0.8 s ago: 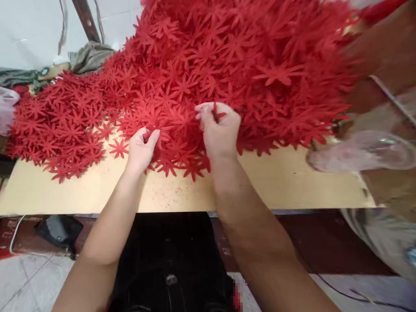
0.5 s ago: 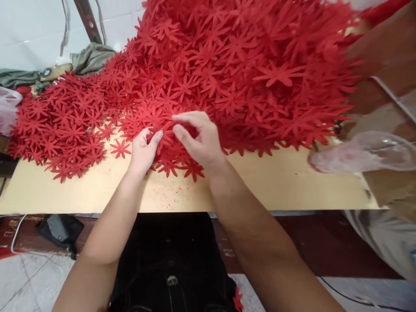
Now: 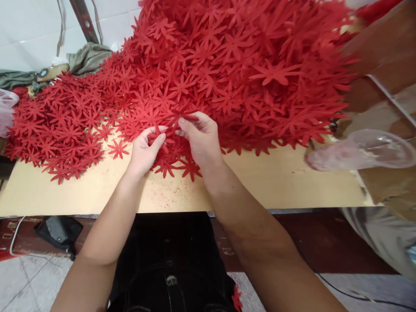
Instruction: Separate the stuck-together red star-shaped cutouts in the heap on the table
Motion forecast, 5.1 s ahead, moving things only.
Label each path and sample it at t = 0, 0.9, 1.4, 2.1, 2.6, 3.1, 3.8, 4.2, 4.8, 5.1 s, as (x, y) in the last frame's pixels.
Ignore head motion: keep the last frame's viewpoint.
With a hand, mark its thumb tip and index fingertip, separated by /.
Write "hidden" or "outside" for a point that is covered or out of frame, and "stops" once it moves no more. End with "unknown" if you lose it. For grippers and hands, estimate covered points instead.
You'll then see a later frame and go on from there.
red star-shaped cutout stack: (169, 130) (168, 132) (167, 133) (162, 135) (161, 131) (163, 133) (168, 132) (170, 132) (168, 131) (165, 130)
left hand: (169, 133)/(165, 130) (173, 134)/(166, 131) (172, 135)/(167, 133) (163, 134)/(156, 134) (162, 132)/(161, 137) (157, 126)/(154, 148) (160, 128)/(160, 131) (165, 131)/(164, 130) (173, 136)/(169, 122) (162, 127)/(157, 132)
right hand: (178, 117)/(178, 120) (163, 132)/(167, 138) (168, 124)/(180, 142) (196, 110)/(196, 100) (156, 139)/(158, 135) (156, 137)/(160, 138) (173, 119)/(179, 136) (173, 120)/(187, 138) (167, 120)/(172, 140) (166, 118)/(163, 141)

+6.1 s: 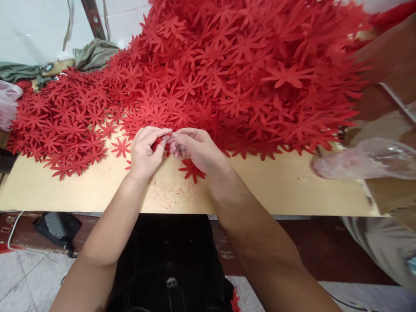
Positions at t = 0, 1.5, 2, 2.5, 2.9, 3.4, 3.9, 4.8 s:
red star-shaped cutout stack: (164, 141) (164, 143) (165, 144) (168, 144) (170, 143) (164, 136) (163, 132) (164, 130)
left hand: (166, 138)/(174, 134) (160, 138)/(168, 133) (162, 139)/(169, 134) (163, 140)/(172, 135) (173, 137)/(174, 135) (154, 122)/(153, 131) (155, 122)/(153, 132) (156, 122)/(152, 138)
right hand: (167, 133)/(171, 144) (165, 140)/(171, 144) (166, 140)/(172, 142) (172, 142)/(176, 143) (167, 139)/(175, 142) (169, 146)/(175, 148) (167, 135)/(171, 143) (170, 127)/(169, 133)

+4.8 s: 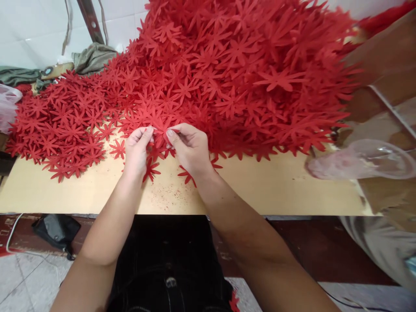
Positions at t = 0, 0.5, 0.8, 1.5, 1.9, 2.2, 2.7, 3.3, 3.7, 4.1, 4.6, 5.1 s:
red star-shaped cutout stack: (161, 133) (153, 133) (155, 135) (163, 138) (169, 134) (168, 134) (175, 127) (172, 125) (163, 124) (151, 119) (154, 126) (164, 123)
red star-shaped cutout: hidden hidden (148, 132) (129, 128) hidden hidden hidden hidden hidden hidden hidden hidden
left hand: (152, 125)/(149, 140) (149, 127)/(148, 139) (152, 132)/(149, 142) (130, 131)/(124, 143) (151, 153)/(144, 164) (135, 145)/(132, 147) (177, 127)/(171, 133) (172, 127)/(168, 132) (152, 120)/(151, 129) (148, 121)/(146, 131) (155, 129)/(155, 137) (159, 127)/(160, 129)
right hand: (165, 130)/(165, 135) (159, 133)/(161, 144) (151, 147)/(158, 145) (163, 144)/(173, 144) (168, 138)/(173, 137) (168, 131)/(173, 143) (176, 121)/(181, 143) (182, 119)/(180, 140) (174, 124)/(177, 136) (190, 99)/(200, 82) (150, 131)/(151, 135) (165, 118)/(170, 130)

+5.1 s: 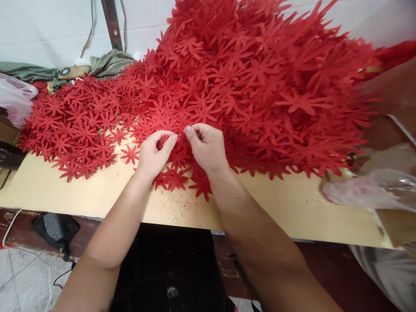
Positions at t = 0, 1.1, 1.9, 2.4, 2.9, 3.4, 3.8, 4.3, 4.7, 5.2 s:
red star-shaped cutout stack: (181, 132) (179, 136) (174, 131) (190, 120) (188, 126) (183, 130) (181, 132) (225, 117) (192, 123) (189, 125)
red star-shaped cutout: hidden hidden (168, 131) (169, 127) (180, 134) (177, 134) (176, 138) (171, 146) (150, 119) hidden
left hand: (176, 136)/(176, 138) (181, 134)/(180, 130) (165, 123)/(161, 132) (159, 123)/(156, 132) (190, 134)/(176, 145) (180, 129)/(172, 146) (181, 136)/(172, 149) (173, 140)/(165, 154) (152, 118)/(147, 116) (161, 124)/(151, 120)
right hand: (183, 127)/(186, 140) (175, 134)/(179, 144) (183, 123)/(181, 127) (199, 110)/(197, 118) (192, 116)/(190, 123) (185, 129)/(182, 132) (187, 125)/(185, 132) (229, 100)/(229, 110) (197, 119)/(203, 118) (193, 119)/(198, 123)

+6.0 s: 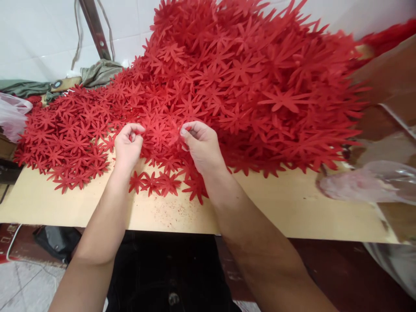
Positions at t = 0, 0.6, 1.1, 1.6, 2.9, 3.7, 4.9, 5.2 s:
red star-shaped cutout stack: (170, 133) (165, 134) (168, 135) (167, 136) (172, 141) (176, 143) (170, 139) (174, 133)
left hand: (142, 138)/(144, 131) (157, 132)/(155, 125) (167, 134)/(163, 139) (169, 133)/(163, 138) (178, 142)/(170, 145) (174, 143)/(173, 144) (172, 135)/(165, 148) (171, 136)/(164, 146)
right hand: (175, 128)/(182, 131) (174, 135)/(176, 131) (170, 131)/(173, 131) (170, 131)/(175, 145) (170, 133)/(175, 141) (175, 129)/(177, 140) (171, 135)/(175, 146) (181, 125)/(184, 137)

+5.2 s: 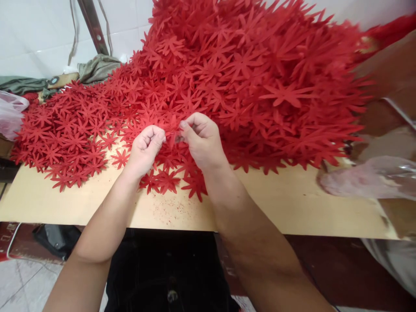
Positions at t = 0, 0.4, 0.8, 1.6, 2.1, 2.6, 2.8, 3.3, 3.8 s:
red star-shaped cutout stack: (173, 129) (216, 117) (186, 124) (166, 131) (168, 133) (168, 133) (165, 133) (166, 133) (170, 132)
red star-shaped cutout: (168, 133) (149, 125) (142, 122) hidden hidden hidden hidden hidden hidden
left hand: (169, 133)/(163, 143) (138, 121)/(136, 136) (144, 121)/(140, 128) (173, 134)/(166, 142) (173, 134)/(165, 140) (170, 131)/(158, 144) (161, 125)/(158, 143) (169, 130)/(160, 142) (169, 132)/(161, 140)
right hand: (179, 121)/(183, 134) (226, 96)/(227, 116) (188, 116)/(196, 123) (172, 129)/(173, 130) (168, 137)/(172, 134) (167, 137)/(171, 136) (169, 135)/(172, 136) (163, 136)/(170, 136) (172, 128)/(177, 135)

